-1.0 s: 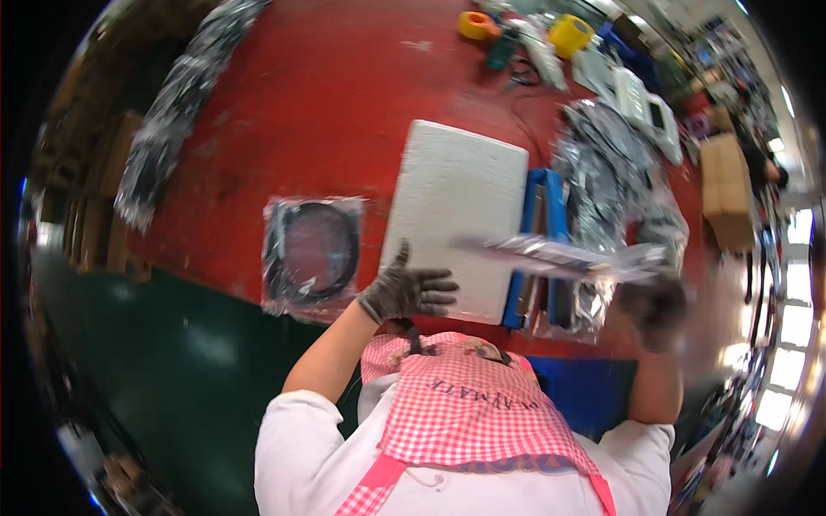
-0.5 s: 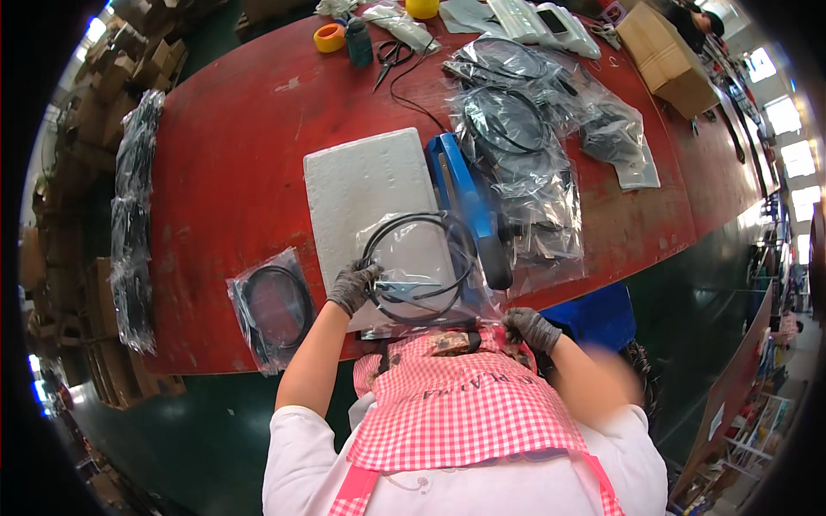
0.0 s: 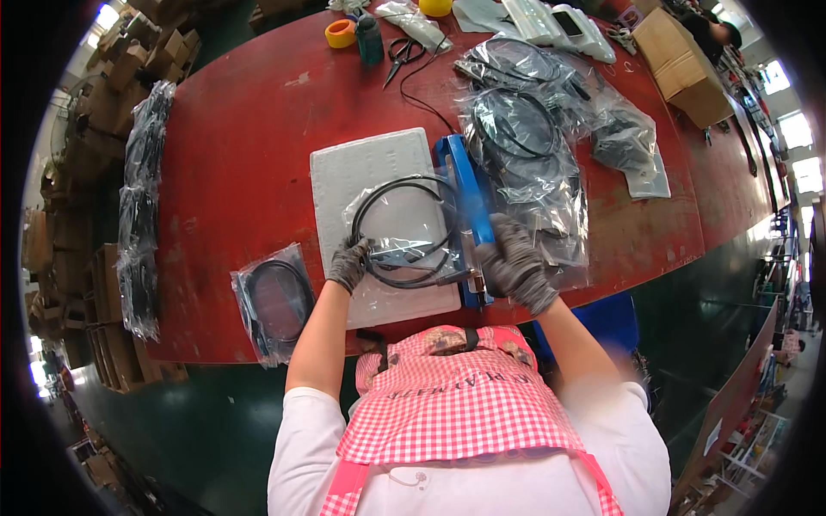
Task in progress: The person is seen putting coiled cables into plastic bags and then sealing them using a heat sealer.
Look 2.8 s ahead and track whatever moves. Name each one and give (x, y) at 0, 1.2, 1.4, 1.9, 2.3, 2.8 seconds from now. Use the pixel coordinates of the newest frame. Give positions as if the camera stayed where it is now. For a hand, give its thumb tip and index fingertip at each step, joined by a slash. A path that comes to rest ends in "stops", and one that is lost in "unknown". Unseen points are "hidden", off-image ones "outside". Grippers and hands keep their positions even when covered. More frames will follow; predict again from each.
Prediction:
coiled black cable in clear bag: (405, 233) (404, 234) (404, 233) (400, 249) (264, 291) (287, 291)
blue heat sealer: (466, 217) (460, 212) (460, 210) (485, 215) stops
left hand: (365, 240)/(362, 235) (363, 241)/(362, 235) (363, 239)/(363, 234) (371, 269)/(374, 263) (273, 330)/(268, 328) (303, 318)/(313, 327)
right hand: (484, 249)/(495, 223) (470, 285)/(469, 258) (471, 284)/(469, 257) (540, 184)/(532, 187) (523, 173)/(523, 185) (538, 71)/(527, 72)

